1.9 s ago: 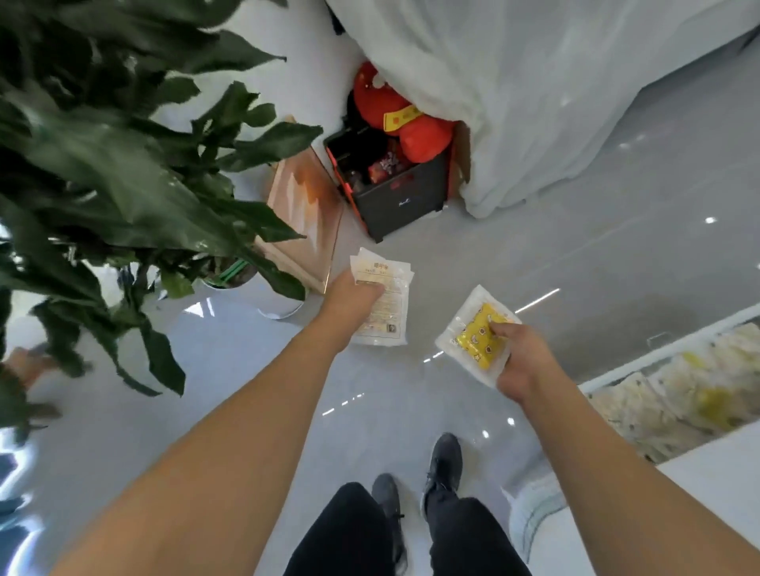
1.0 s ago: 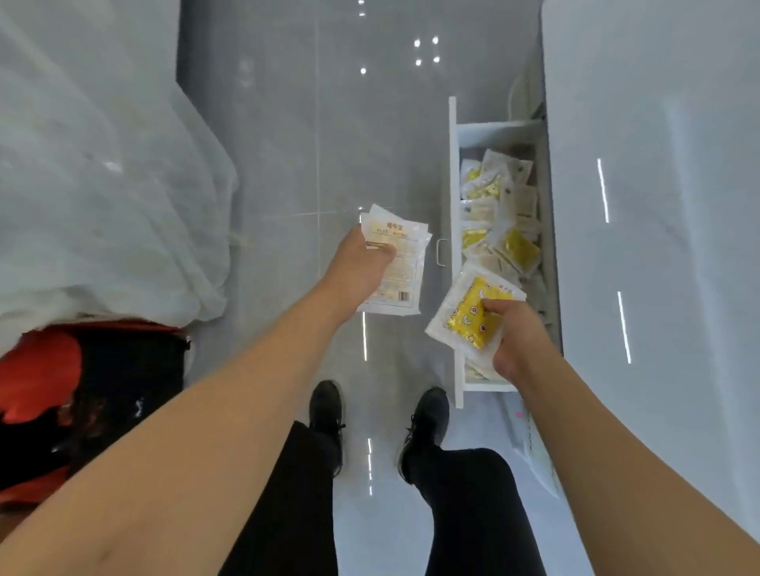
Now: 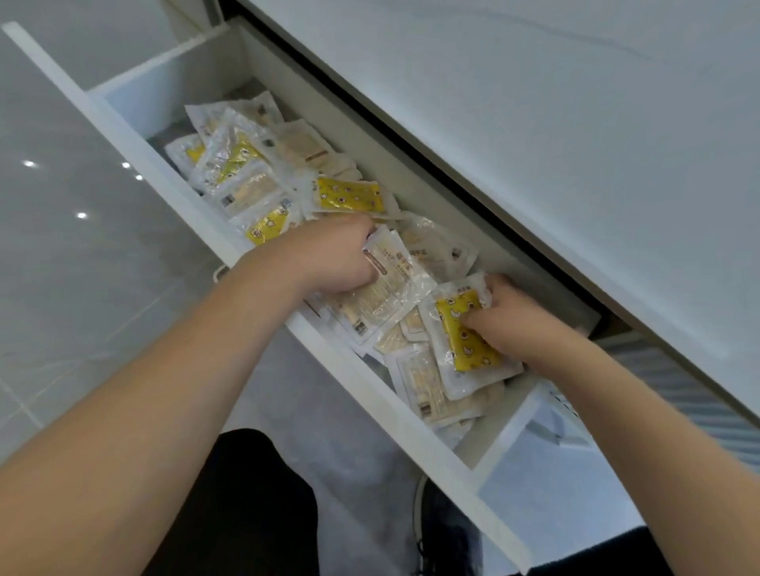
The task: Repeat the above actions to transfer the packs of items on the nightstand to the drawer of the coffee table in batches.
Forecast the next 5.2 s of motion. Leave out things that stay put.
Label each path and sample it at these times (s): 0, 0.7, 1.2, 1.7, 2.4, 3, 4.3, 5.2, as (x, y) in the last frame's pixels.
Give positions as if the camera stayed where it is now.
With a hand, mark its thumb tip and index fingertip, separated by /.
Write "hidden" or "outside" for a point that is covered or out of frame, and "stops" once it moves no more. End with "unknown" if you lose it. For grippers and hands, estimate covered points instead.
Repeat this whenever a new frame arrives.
left hand: (374, 267)/(369, 245) (523, 257)/(529, 239) outside unknown
right hand: (465, 310)/(469, 288) (510, 353)/(523, 295) outside unknown

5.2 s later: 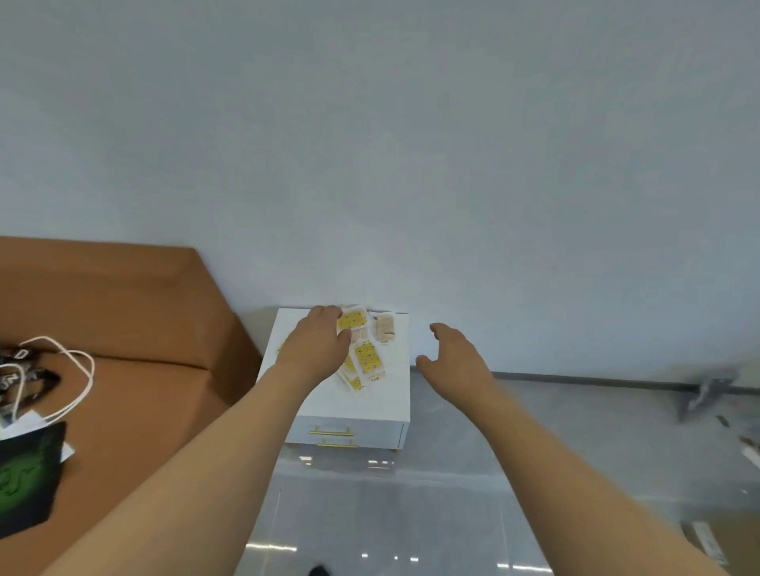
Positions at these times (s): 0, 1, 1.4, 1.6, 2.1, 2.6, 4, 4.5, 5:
bunch of yellow packs with white edges: (351, 319) (357, 327) (327, 328) (319, 350) (322, 350) (319, 358) (542, 389) outside outside
bunch of yellow packs with white edges: (368, 357) (366, 359) (377, 365) (374, 367) (374, 369) (375, 365) (582, 497) outside outside
left hand: (345, 327)/(337, 311) (356, 336)/(356, 322) (318, 337)/(330, 318) (320, 362)/(317, 341) (325, 348)/(311, 326) (328, 348)/(317, 346) (560, 385)/(567, 371) outside outside
right hand: (420, 355)/(433, 324) (361, 354)/(380, 348) (378, 363)/(385, 361) (377, 365)/(384, 363) (374, 367)/(381, 362) (369, 359)/(375, 355) (595, 496)/(591, 486) outside outside

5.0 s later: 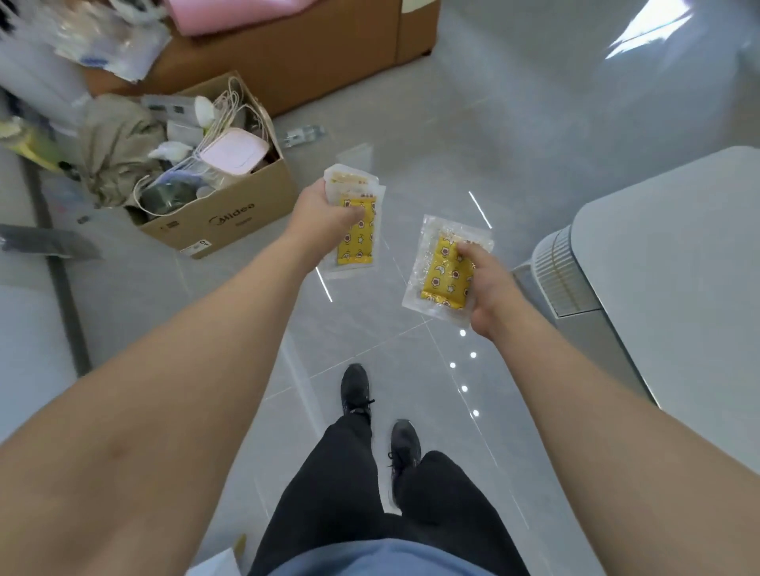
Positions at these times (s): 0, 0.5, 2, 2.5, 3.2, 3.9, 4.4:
bunch of yellow packs with white edges: (354, 223) (430, 123) outside outside outside outside outside
bunch of yellow packs with white edges: (448, 271) (522, 159) outside outside outside outside outside
left hand: (362, 213)/(359, 193) (448, 98)/(450, 80) outside outside outside outside outside
right hand: (450, 246)/(444, 250) (532, 135)/(524, 143) outside outside outside outside outside

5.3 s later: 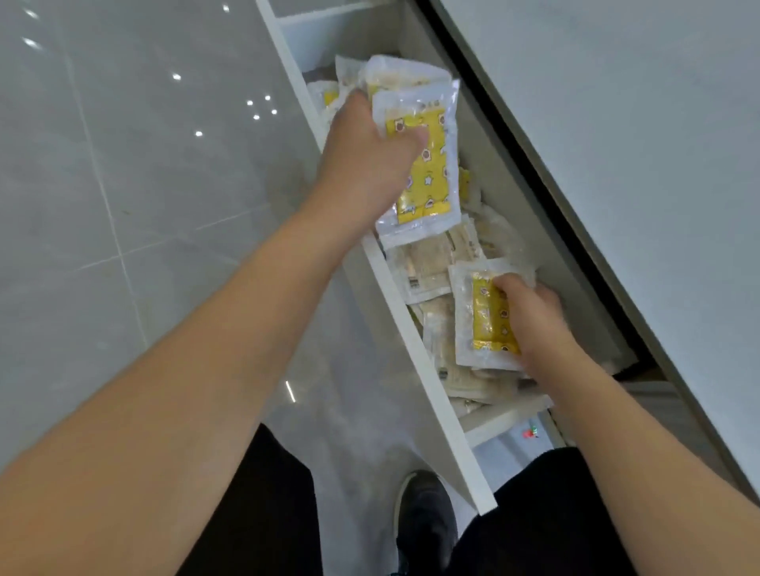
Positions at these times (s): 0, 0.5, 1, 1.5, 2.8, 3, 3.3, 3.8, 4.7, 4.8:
bunch of yellow packs with white edges: (417, 158) (456, 229) (475, 269) (475, 269) hidden hidden hidden hidden hidden hidden
bunch of yellow packs with white edges: (490, 315) (499, 333) (500, 335) (500, 338) hidden hidden hidden hidden hidden hidden
left hand: (419, 129)/(407, 103) (477, 205)/(461, 166) (480, 200)/(473, 179) (488, 205)/(479, 182) outside outside unknown
right hand: (499, 275)/(497, 278) (521, 314)/(523, 293) (515, 310)/(515, 292) (507, 307)/(512, 285) outside unknown

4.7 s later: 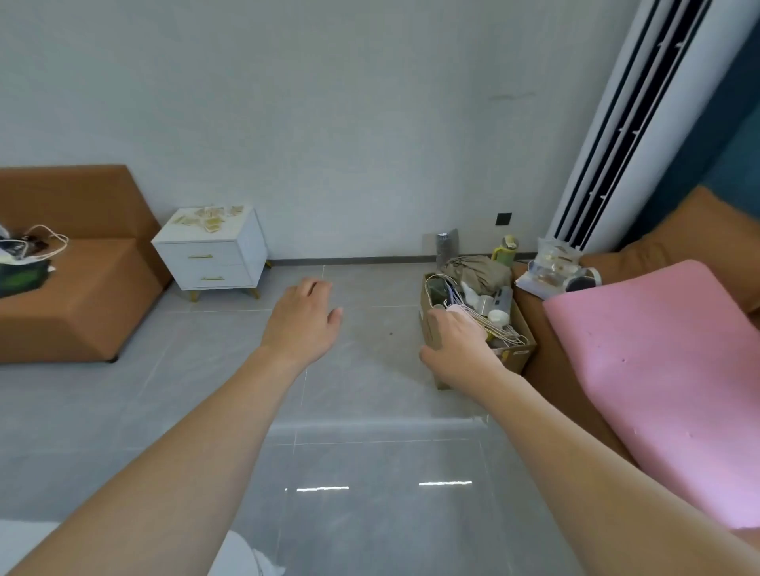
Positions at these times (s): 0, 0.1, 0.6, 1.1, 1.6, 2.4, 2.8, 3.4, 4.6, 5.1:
bunch of beige and yellow packs: hidden hidden (185, 214) (185, 214) (185, 214) (185, 214) (187, 218) (186, 216) (186, 221) (171, 164)
bunch of yellow packs with white edges: hidden hidden (213, 223) (213, 223) (213, 223) (213, 223) (215, 223) (215, 221) (206, 230) (192, 165)
left hand: (335, 307)/(326, 287) (317, 275)/(309, 259) (296, 182)/(293, 175) (234, 147)/(231, 142) (195, 131)/(197, 131) (183, 186)/(188, 186) (194, 223)/(195, 217) (187, 218)/(188, 219) (187, 221)/(187, 217) (176, 165)/(179, 163)
right hand: (423, 346)/(429, 312) (401, 305)/(406, 276) (339, 198)/(347, 185) (273, 154)/(279, 144) (225, 139)/(234, 134) (204, 186)/(216, 189) (212, 218)/(226, 222) (215, 218)/(215, 220) (207, 224)/(211, 226) (194, 164)/(195, 160)

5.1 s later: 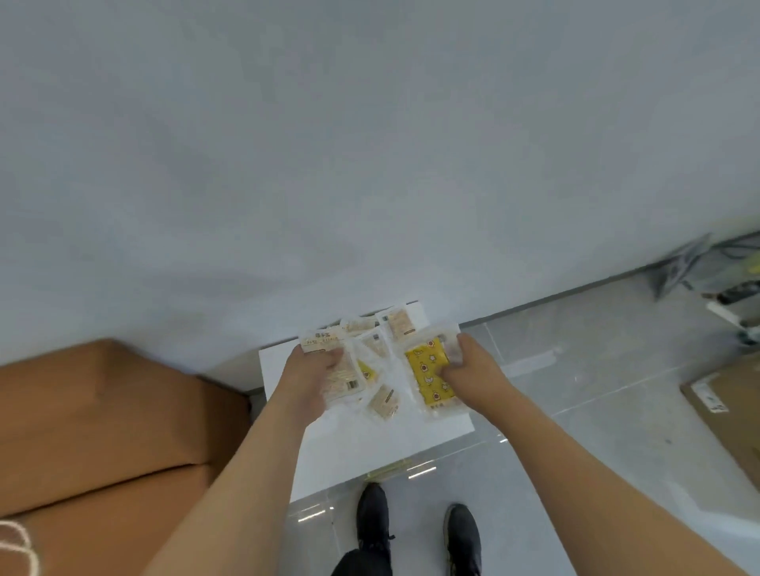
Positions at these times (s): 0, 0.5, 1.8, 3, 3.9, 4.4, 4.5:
bunch of beige and yellow packs: (336, 366) (522, 368) outside hidden hidden hidden hidden
bunch of yellow packs with white edges: (432, 372) (641, 402) outside hidden hidden hidden hidden
left hand: (343, 358)/(344, 343) (524, 359)/(490, 302) outside unknown
right hand: (442, 367)/(439, 353) (652, 405)/(652, 377) outside unknown

